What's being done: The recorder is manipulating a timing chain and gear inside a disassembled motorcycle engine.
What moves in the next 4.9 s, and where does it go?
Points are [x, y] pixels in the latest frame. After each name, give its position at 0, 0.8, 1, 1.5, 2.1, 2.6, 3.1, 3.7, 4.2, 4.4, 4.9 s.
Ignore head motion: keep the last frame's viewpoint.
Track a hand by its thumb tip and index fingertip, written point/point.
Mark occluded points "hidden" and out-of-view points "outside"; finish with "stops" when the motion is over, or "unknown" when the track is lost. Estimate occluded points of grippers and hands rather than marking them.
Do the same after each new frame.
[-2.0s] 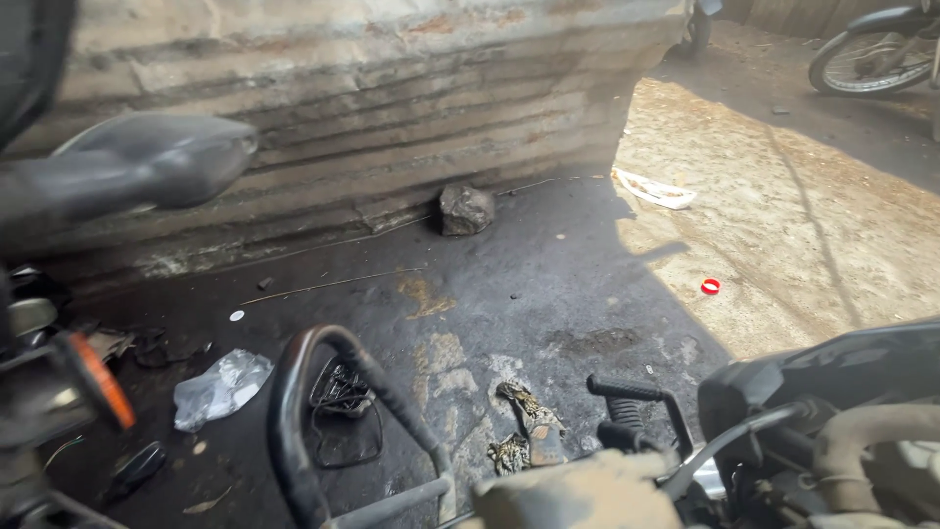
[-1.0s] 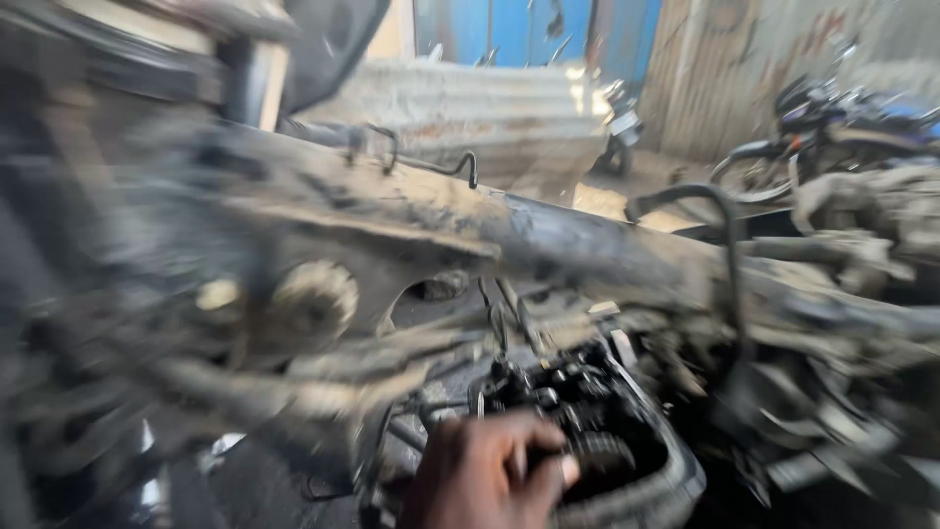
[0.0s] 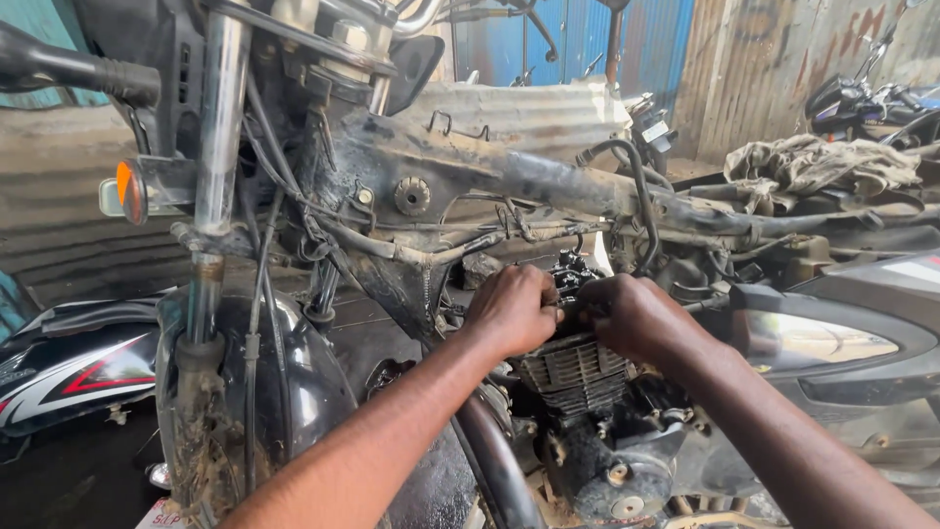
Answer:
left hand: [557, 318]/[549, 306] [553, 324]/[533, 315] [539, 330]/[519, 317] [521, 317]/[513, 313] [538, 317]/[537, 306] [542, 310]/[539, 297] [544, 309]/[538, 296] [544, 310]/[544, 293] [547, 313]/[540, 296] [548, 313]/[539, 300] [545, 315]/[531, 309]
right hand: [590, 324]/[579, 310] [579, 315]/[578, 297] [575, 310]/[569, 302] [578, 314]/[574, 299] [581, 309]/[568, 300] [579, 306]/[568, 300] [579, 313]/[566, 302] [581, 308]/[571, 301] [586, 310]/[574, 297] [584, 308]/[570, 294] [593, 312]/[576, 300]

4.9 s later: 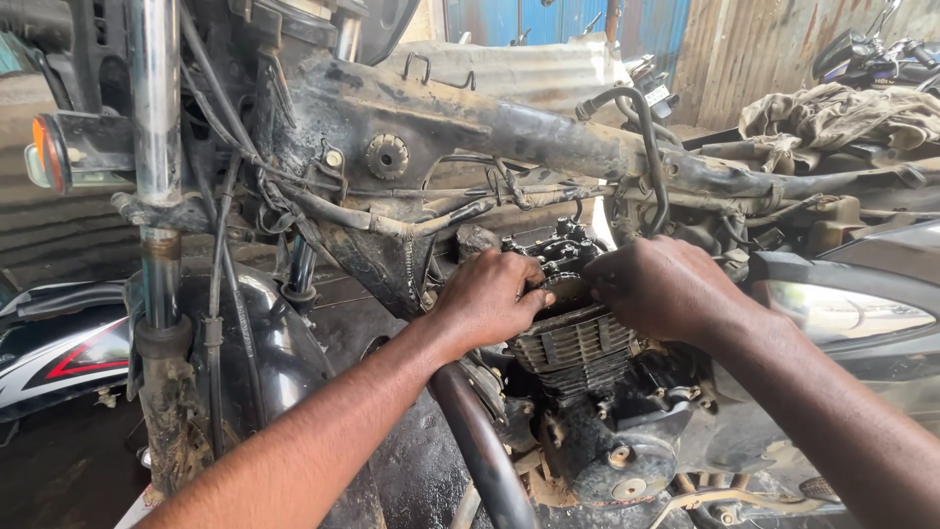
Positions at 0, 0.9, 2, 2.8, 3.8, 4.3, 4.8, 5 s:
left hand: [549, 300]/[534, 294] [554, 304]/[542, 291] [544, 308]/[537, 293] [543, 303]/[535, 286] [537, 315]/[533, 297] [539, 310]/[535, 294] [548, 300]/[541, 286] [553, 295]/[548, 283]
right hand: [601, 295]/[582, 283] [619, 294]/[601, 272] [593, 297]/[586, 278] [588, 296]/[577, 278] [591, 298]/[585, 275] [592, 296]/[585, 275] [589, 299]/[580, 283] [588, 302]/[577, 285]

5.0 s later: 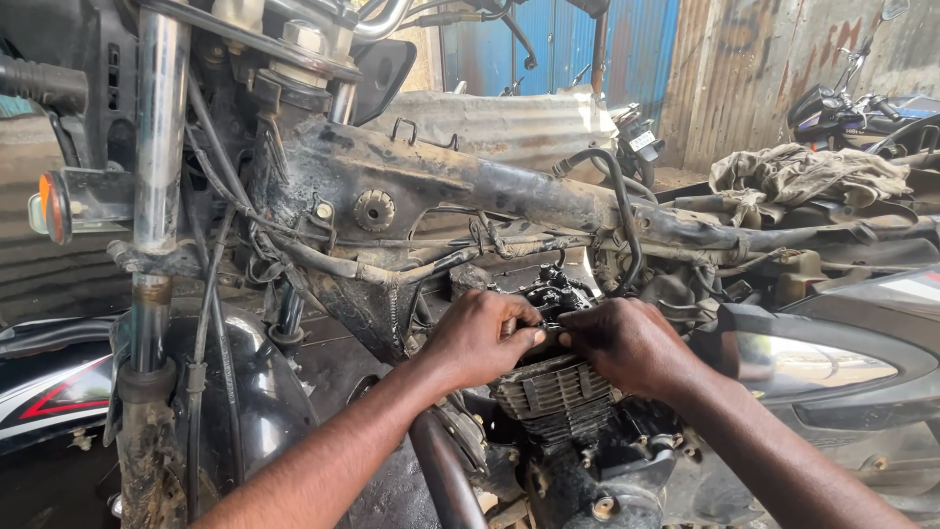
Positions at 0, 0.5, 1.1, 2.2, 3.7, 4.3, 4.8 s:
right hand: [569, 345]/[559, 328] [566, 342]/[561, 324] [573, 339]/[555, 320] [588, 344]/[572, 335] [572, 339]/[559, 319] stops

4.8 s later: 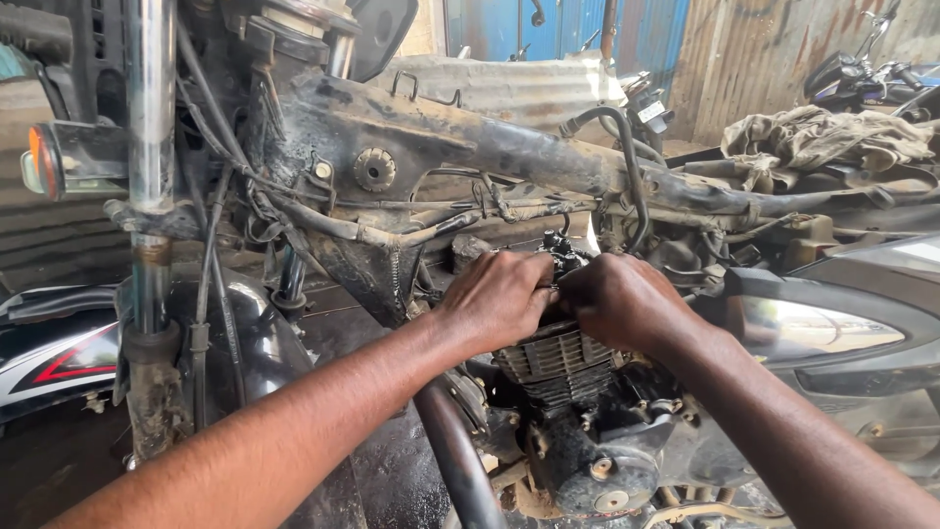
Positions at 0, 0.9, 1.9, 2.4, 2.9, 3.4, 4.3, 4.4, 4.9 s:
left hand: [547, 296]/[540, 292] [502, 320]/[504, 320] [536, 308]/[522, 307] [536, 309]/[518, 309] [539, 305]/[528, 303] [530, 305]/[528, 306] [544, 311]/[534, 303] [541, 310]/[534, 304] [557, 299]/[540, 302]
right hand: [569, 309]/[562, 304] [575, 304]/[574, 285] [601, 284]/[591, 267] [583, 305]/[572, 283] [581, 301]/[580, 295] [602, 311]/[584, 304] [573, 302]/[577, 299] [570, 301]/[576, 304] [580, 310]/[579, 305]

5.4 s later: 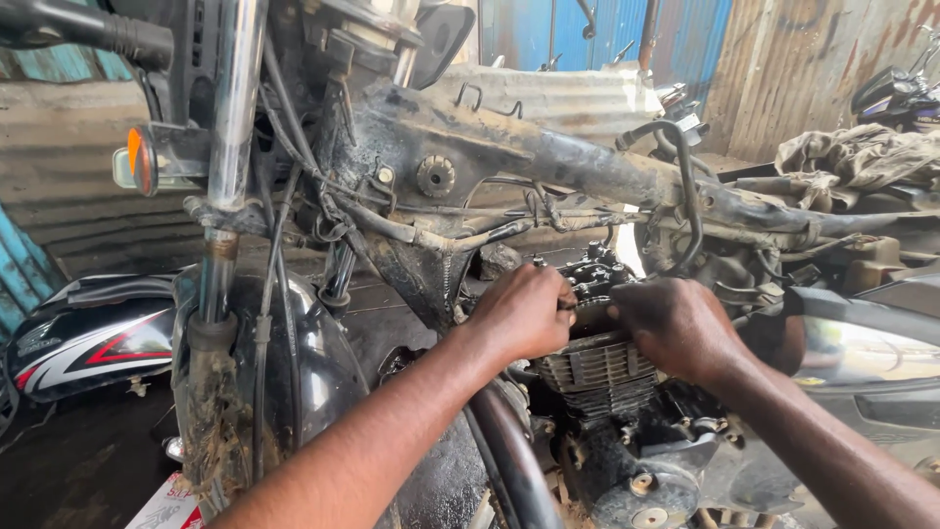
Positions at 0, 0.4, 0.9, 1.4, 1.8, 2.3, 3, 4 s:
left hand: [563, 319]/[561, 316] [555, 325]/[567, 310] [579, 318]/[567, 309] [582, 317]/[567, 311] [577, 315]/[568, 305] [580, 316]/[564, 315] [581, 315]/[574, 298] [582, 314]/[571, 305]
right hand: [618, 313]/[622, 310] [614, 307]/[608, 292] [611, 306]/[605, 294] [619, 324]/[595, 307] [605, 318]/[597, 305] [603, 320]/[604, 314] [611, 320]/[606, 310] [690, 360]/[677, 354]

